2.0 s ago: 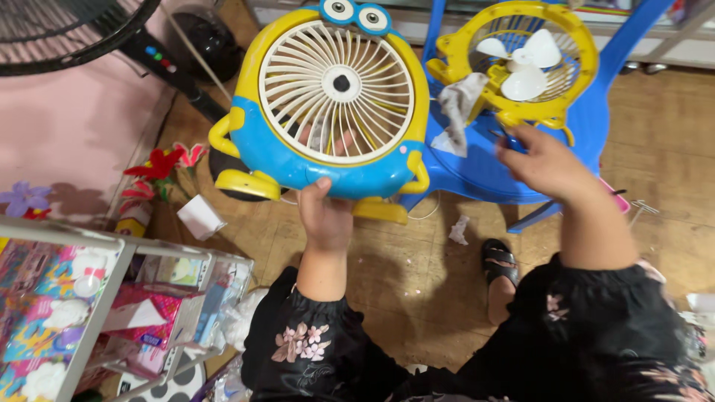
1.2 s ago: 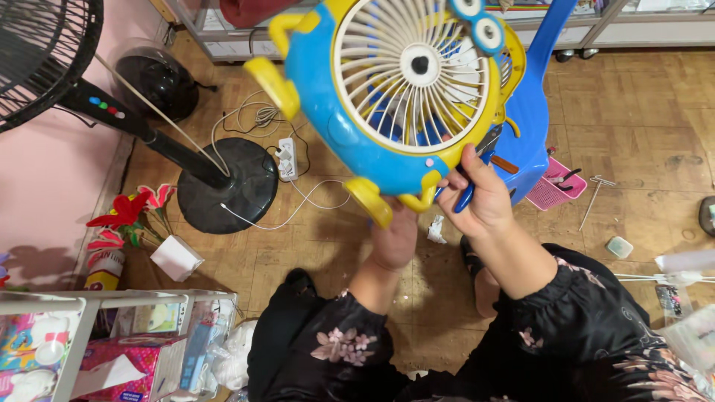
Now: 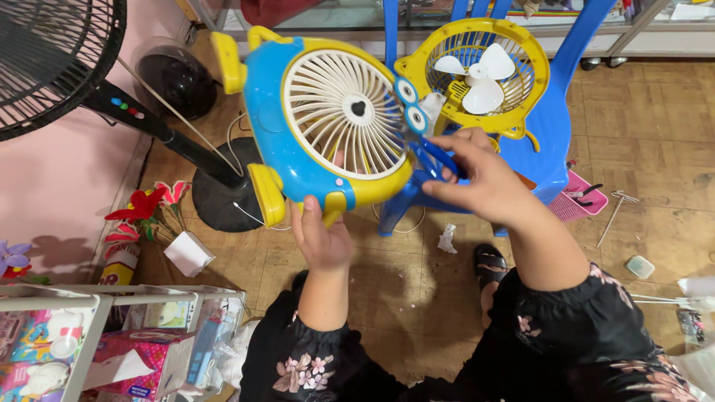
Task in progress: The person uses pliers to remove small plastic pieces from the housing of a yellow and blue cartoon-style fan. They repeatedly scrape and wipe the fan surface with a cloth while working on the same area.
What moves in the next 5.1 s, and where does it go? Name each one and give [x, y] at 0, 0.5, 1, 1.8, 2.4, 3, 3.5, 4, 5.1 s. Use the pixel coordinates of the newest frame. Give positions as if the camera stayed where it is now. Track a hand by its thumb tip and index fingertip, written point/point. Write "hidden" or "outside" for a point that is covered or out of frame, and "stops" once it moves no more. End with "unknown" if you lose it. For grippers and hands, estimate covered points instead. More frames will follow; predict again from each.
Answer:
yellow and blue cartoon fan front housing: [326, 121] [359, 141] [358, 135] [352, 141] [352, 145] [352, 126] [356, 104] [355, 99] [371, 107]
blue-handled cutting pliers: [430, 156] [425, 171] [437, 186] [444, 180] [442, 179] [434, 202] [442, 186] [440, 195] [445, 215]
left hand: [307, 198]/[304, 155] [326, 204]/[335, 166] [340, 194]/[337, 164] [328, 199]/[324, 164] [328, 194]/[323, 163] [331, 197]/[329, 162] [366, 192]/[347, 155] [387, 195]/[378, 178] [399, 201]/[393, 187]
right hand: [424, 191]/[424, 141] [418, 201]/[445, 119] [442, 212]/[462, 134] [427, 213]/[442, 144] [428, 209]/[446, 139] [423, 240]/[449, 168] [432, 219]/[462, 157] [421, 225]/[462, 166] [408, 227]/[456, 191]

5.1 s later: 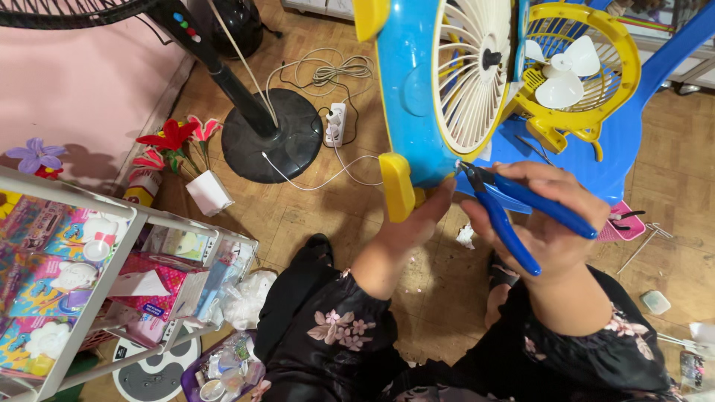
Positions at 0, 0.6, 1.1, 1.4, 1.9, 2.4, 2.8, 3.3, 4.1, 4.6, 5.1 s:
yellow and blue cartoon fan front housing: [449, 74] [447, 71] [446, 72] [446, 72] [453, 87] [457, 84] [461, 80] [458, 79] [482, 89] [485, 97] [482, 95]
blue-handled cutting pliers: [516, 205] [523, 193] [519, 194] [513, 200] [508, 193] [529, 183] [520, 174] [518, 170] [522, 162] stops
left hand: [451, 183]/[449, 166] [447, 178]/[440, 158] [441, 181]/[433, 157] [445, 182]/[439, 165] [432, 176]/[433, 151] [428, 178]/[426, 155] [428, 182]/[426, 161] [430, 182]/[426, 162] [431, 184]/[434, 165] [434, 176]/[435, 158] [433, 173]/[431, 140]
right hand: [465, 210]/[542, 181] [489, 204]/[562, 172] [477, 209]/[555, 171] [462, 213]/[540, 183] [464, 208]/[529, 181] [495, 197]/[562, 155] [496, 190]/[545, 146] [495, 180]/[537, 136] [499, 180]/[533, 134] [500, 171]/[539, 128] [496, 177]/[542, 137]

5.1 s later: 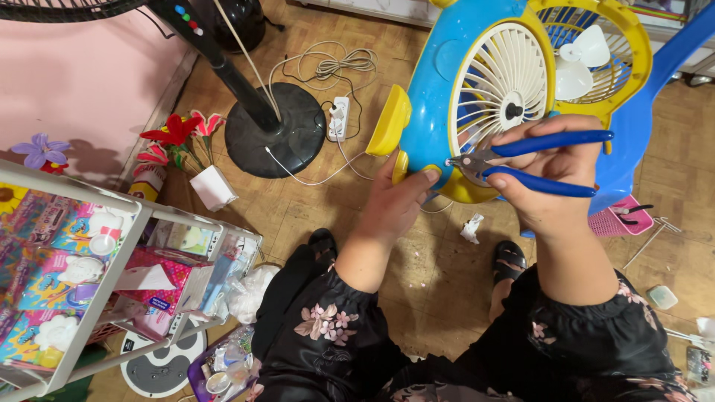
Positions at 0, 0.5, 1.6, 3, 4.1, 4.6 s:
yellow and blue cartoon fan front housing: [483, 94] [484, 95] [487, 100] [428, 71] [408, 68] [404, 67]
blue-handled cutting pliers: [523, 163] [530, 165] [524, 163] [522, 192] [496, 193] [505, 182]
left hand: [433, 173]/[431, 139] [438, 183]/[445, 176] [433, 183]/[438, 160] [421, 171]/[411, 149] [424, 175]/[420, 157] [421, 172]/[420, 187]
right hand: [496, 177]/[542, 136] [500, 172]/[547, 139] [498, 181]/[536, 134] [475, 193]/[549, 167] [447, 209]/[523, 172] [454, 194]/[526, 164]

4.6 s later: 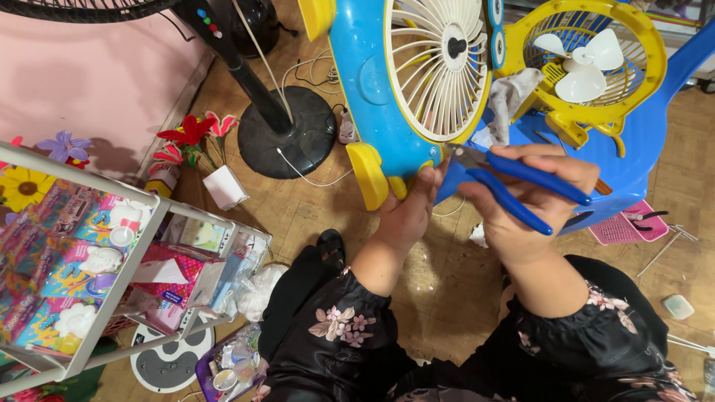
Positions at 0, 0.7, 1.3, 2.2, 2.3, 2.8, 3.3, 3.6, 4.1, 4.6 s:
yellow and blue cartoon fan front housing: [413, 67] [418, 63] [422, 66] [423, 66] [424, 66] [427, 68] [431, 68] [429, 69] [427, 67] [433, 69]
left hand: [429, 171]/[428, 186] [428, 172]/[420, 139] [429, 174]/[427, 150] [428, 173]/[424, 144] [429, 173]/[425, 144] [431, 174]/[429, 159] [434, 172]/[432, 148] [431, 174]/[429, 151] [430, 175]/[425, 148] [430, 176]/[430, 156]
right hand: [461, 193]/[534, 164] [455, 202]/[528, 161] [463, 194]/[538, 159] [457, 207]/[529, 167] [458, 208]/[530, 168] [464, 198]/[543, 166] [464, 210]/[536, 165] [457, 200]/[533, 167] [459, 210]/[525, 170] [463, 210]/[535, 167]

